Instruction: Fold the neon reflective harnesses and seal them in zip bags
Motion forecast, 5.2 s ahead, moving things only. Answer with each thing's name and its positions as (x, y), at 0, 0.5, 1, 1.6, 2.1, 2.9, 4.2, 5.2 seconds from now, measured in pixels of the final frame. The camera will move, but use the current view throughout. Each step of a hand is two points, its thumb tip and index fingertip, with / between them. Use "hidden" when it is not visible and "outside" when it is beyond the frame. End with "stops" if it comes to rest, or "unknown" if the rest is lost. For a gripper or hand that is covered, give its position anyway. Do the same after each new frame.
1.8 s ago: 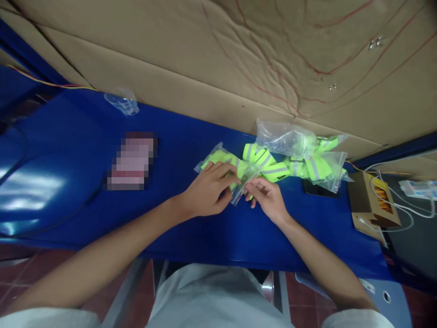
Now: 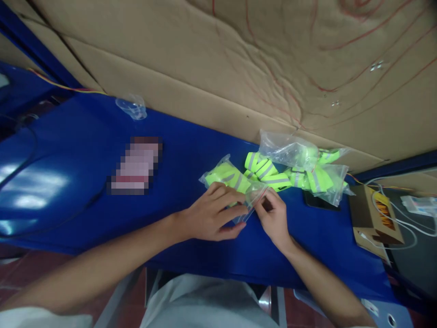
clear zip bag with red seal line: (234, 185) (239, 190) (236, 193) (240, 164) (242, 210) (195, 159) stops
coiled neon reflective harness: (229, 179) (236, 189) (242, 192) (292, 186) (289, 220) (305, 207) stops
neon reflective harness with black buckle: (266, 171) (266, 171) (266, 171) (266, 171) (266, 171) (266, 171) (228, 218) (234, 234)
left hand: (241, 217)/(245, 209) (236, 203)/(239, 178) (240, 205)/(250, 196) (226, 165)/(224, 138) (251, 197)/(246, 189) (214, 160)/(214, 138) (212, 237)/(211, 220) (225, 245)/(233, 220)
right hand: (253, 197)/(252, 203) (251, 200)/(251, 193) (241, 216)/(245, 187) (305, 198)/(302, 185) (298, 228)/(295, 221) (312, 241)/(327, 234) (260, 238)/(260, 212) (234, 263)/(237, 237)

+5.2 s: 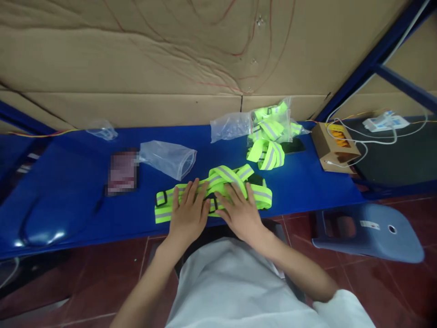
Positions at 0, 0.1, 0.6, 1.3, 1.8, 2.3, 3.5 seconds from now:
neon reflective harness with black buckle: (215, 193) (215, 194) (231, 195) (218, 197) (206, 195) (214, 198) (213, 197)
left hand: (207, 201)/(208, 182) (207, 201)/(207, 182) (204, 204)/(203, 184) (215, 212)/(223, 194) (217, 212)/(221, 195) (214, 206)/(220, 195) (232, 175)/(228, 169)
right hand: (217, 210)/(215, 193) (224, 202)/(226, 185) (279, 190)/(284, 176) (239, 222)/(235, 219) (255, 199)/(262, 190) (290, 192)/(283, 196) (239, 180)/(239, 158)

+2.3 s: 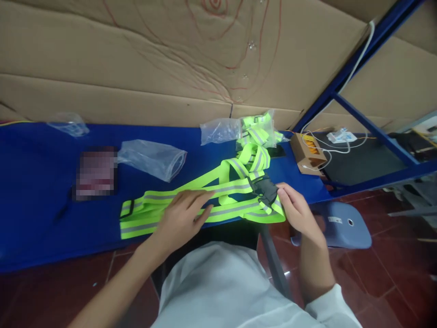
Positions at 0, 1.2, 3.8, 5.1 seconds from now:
left hand: (209, 207)/(216, 195) (227, 176)/(223, 171) unknown
right hand: (278, 190)/(271, 194) (233, 181)/(233, 161) unknown

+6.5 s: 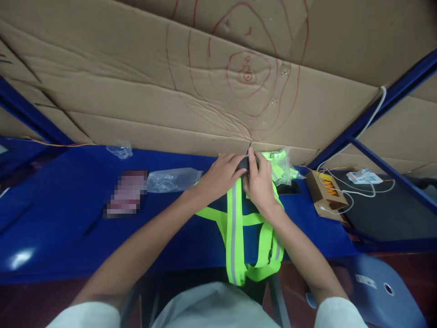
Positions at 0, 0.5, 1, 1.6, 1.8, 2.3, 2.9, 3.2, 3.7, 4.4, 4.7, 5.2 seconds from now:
neon reflective harness with black buckle: (244, 223) (234, 195) (232, 171) (221, 168) (222, 167) (222, 172) (223, 178) (231, 177) (230, 176) (224, 170) (232, 158) (217, 152)
left hand: (244, 170)/(246, 159) (242, 133)/(245, 116) (239, 129)/(242, 131) (225, 119)/(232, 122) (225, 118)/(234, 126) (239, 140)/(240, 130) (240, 148)/(241, 137) (247, 150)/(251, 152) (228, 123)/(253, 143) (239, 148)/(240, 139) (240, 156)/(243, 154) (229, 142)/(229, 135)
right hand: (248, 172)/(248, 147) (247, 160)/(240, 148) (247, 124)/(244, 135) (230, 139)/(229, 129) (233, 134)/(228, 133) (237, 135)/(228, 137) (236, 133)/(240, 137) (247, 121)/(249, 125) (250, 128)/(247, 122) (241, 133)/(241, 130) (249, 124)/(248, 116) (231, 145)/(229, 123)

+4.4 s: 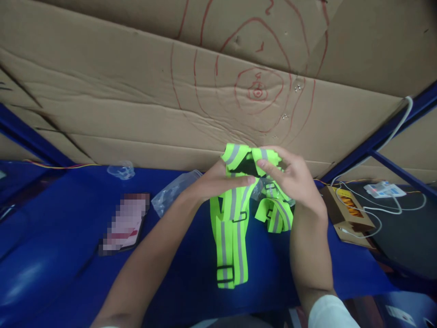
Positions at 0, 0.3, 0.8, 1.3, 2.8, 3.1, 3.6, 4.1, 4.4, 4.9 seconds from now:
neon reflective harness with black buckle: (236, 202) (245, 186) (227, 176) (250, 170) (253, 163) (234, 167) (243, 173) (242, 153) (241, 150) (219, 161)
left hand: (254, 176)/(253, 163) (254, 184)/(256, 177) (240, 166)/(239, 155) (259, 186)/(262, 172) (258, 183)/(264, 183) (232, 145)/(248, 154) (250, 184)/(257, 162) (246, 168)/(251, 161) (244, 159)/(251, 155) (223, 150)/(231, 152)
right hand: (256, 159)/(255, 153) (266, 148)/(263, 138) (242, 169)/(239, 144) (255, 147)/(260, 140) (255, 154)/(262, 133) (253, 159)/(237, 144) (259, 162)/(256, 135) (242, 150)/(248, 136) (249, 154)/(245, 142) (227, 171)/(223, 175)

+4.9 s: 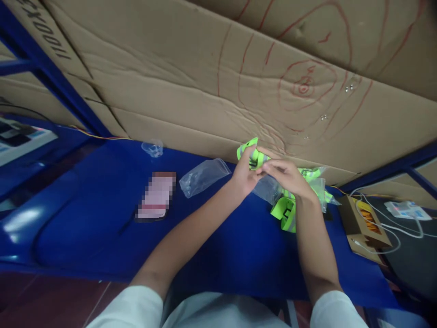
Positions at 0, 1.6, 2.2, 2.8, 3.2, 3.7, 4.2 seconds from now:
clear zip bag with red seal line: (203, 177) (203, 177) (228, 182) (269, 218) (258, 211) (253, 208) (242, 201)
neon reflective harness with black buckle: (253, 156) (308, 244) (289, 227) (291, 219) (283, 212) (274, 210) (263, 210)
left hand: (257, 145)/(263, 148) (305, 254)/(308, 210) (226, 191)/(234, 163) (271, 240)/(284, 192) (273, 227)/(279, 197) (273, 235)/(272, 192) (277, 229)/(269, 196)
right hand: (263, 167)/(256, 169) (303, 250)/(309, 234) (291, 227)/(297, 220) (290, 223)/(295, 211) (283, 216)/(290, 199) (284, 213)/(282, 202) (259, 212)/(267, 213)

